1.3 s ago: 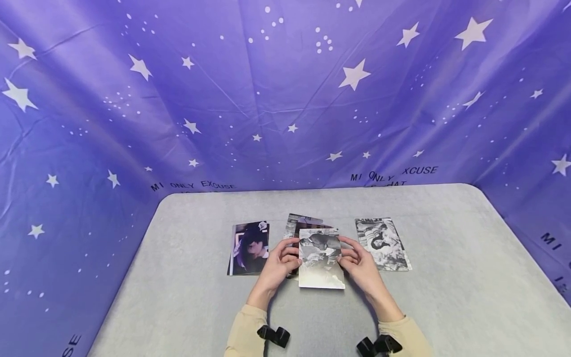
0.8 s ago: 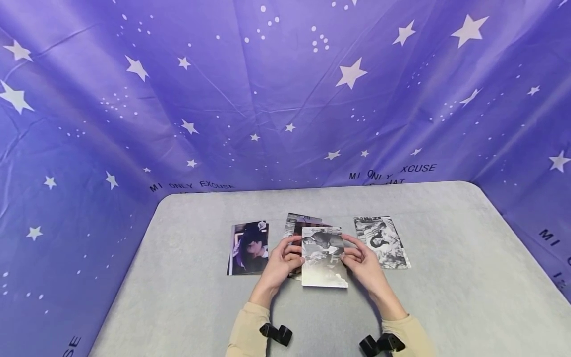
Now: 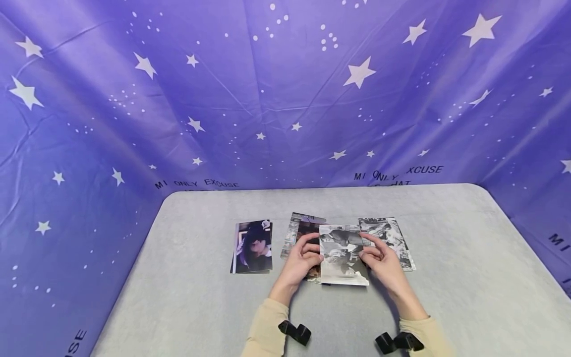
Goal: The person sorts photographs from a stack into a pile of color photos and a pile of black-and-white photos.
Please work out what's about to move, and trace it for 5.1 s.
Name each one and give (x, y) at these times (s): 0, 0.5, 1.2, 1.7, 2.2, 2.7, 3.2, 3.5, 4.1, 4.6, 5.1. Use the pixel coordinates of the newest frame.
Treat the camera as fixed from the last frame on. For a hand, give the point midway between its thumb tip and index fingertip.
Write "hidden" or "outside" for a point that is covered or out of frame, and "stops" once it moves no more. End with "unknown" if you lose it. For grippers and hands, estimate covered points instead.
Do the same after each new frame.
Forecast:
black-and-white photo with large gray figures: (343, 255) (364, 252) (381, 250) (386, 245) stops
left hand: (326, 247) (347, 245) (365, 244) (371, 240) (369, 244) (357, 245) (320, 242) (299, 245) stops
right hand: (365, 246) (385, 242) (404, 240) (409, 235) (409, 235) (398, 232) (368, 239) (347, 249) (341, 250) (343, 249) (341, 245)

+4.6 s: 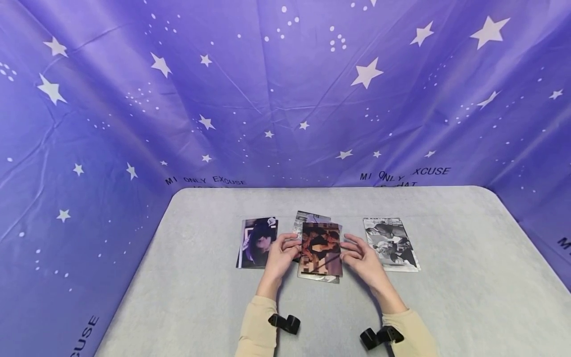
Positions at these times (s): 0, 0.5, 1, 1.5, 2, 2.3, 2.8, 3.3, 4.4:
orange-brown color photo: (321, 249) (322, 246) (322, 245) (321, 243) (311, 243) (302, 243) (288, 243) (274, 243) (259, 246)
left hand: (302, 245) (304, 243) (306, 242) (304, 240) (293, 239) (286, 239) (272, 239) (258, 240) (243, 240)
right hand: (348, 247) (346, 243) (346, 240) (343, 236) (333, 237) (325, 237) (310, 237) (294, 238) (279, 239)

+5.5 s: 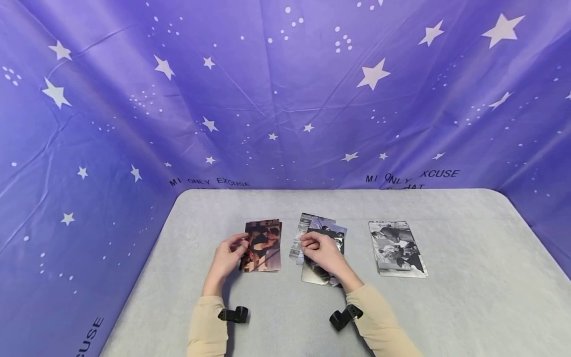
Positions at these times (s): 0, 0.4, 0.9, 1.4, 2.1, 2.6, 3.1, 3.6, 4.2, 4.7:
dark black-and-white photo with white patches: (324, 256) (324, 256) (324, 256) (324, 256) (324, 257) (326, 254) (331, 255) (336, 253) (348, 253) (369, 252)
left hand: (250, 241) (257, 241) (272, 245) (295, 250) (307, 249) (306, 245) (317, 251) (323, 249) (335, 250) (355, 250)
right hand: (306, 246) (317, 247) (332, 251) (347, 251) (349, 254) (349, 253) (353, 252) (354, 251) (366, 252) (387, 250)

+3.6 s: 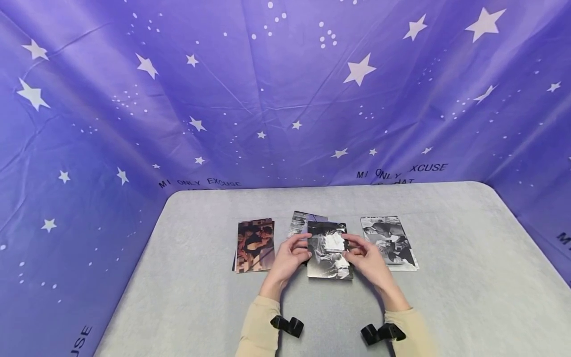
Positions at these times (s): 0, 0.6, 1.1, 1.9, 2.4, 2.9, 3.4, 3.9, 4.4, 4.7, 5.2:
dark black-and-white photo with white patches: (328, 250) (340, 249) (360, 248) (383, 247) (386, 243) stops
left hand: (315, 246) (328, 247) (347, 246) (371, 245) (376, 241) (376, 240) (371, 242) (359, 244) (339, 245) (325, 243) (307, 238)
right hand: (346, 247) (358, 248) (378, 245) (402, 243) (407, 240) (408, 241) (407, 239) (386, 244) (369, 251) (363, 250) (349, 251)

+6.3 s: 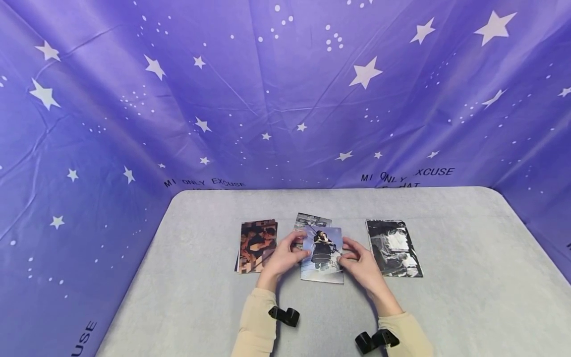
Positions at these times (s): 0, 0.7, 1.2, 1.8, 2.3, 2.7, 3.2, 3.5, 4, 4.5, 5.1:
blue color photo of a couple on a ship: (322, 251) (314, 254) (299, 250) (280, 252) (265, 250) (260, 251) (255, 248) stops
left hand: (313, 246) (306, 249) (288, 244) (269, 250) (254, 249) (250, 246) (244, 243) (244, 243) (246, 242) (264, 238) (287, 227)
right hand: (345, 251) (333, 250) (314, 245) (295, 246) (280, 243) (275, 244) (271, 248) (271, 248) (281, 251) (309, 247) (330, 245)

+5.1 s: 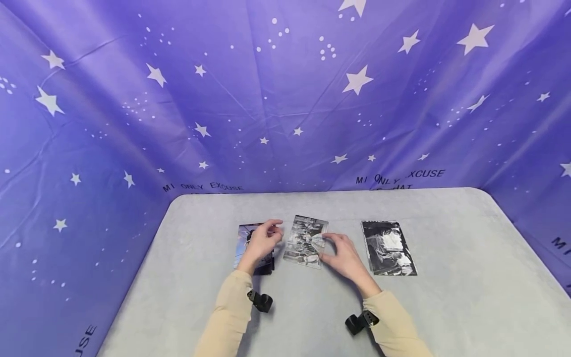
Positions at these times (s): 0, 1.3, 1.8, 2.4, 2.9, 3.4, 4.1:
gray black-and-white group photo: (305, 241) (310, 247) (311, 252) (331, 254) (357, 250) (365, 250) (378, 248)
left hand: (285, 228) (297, 243) (302, 249) (321, 253) (347, 248) (357, 250) (367, 247)
right hand: (327, 246) (326, 244) (328, 248) (347, 249) (374, 245) (385, 248) (399, 245)

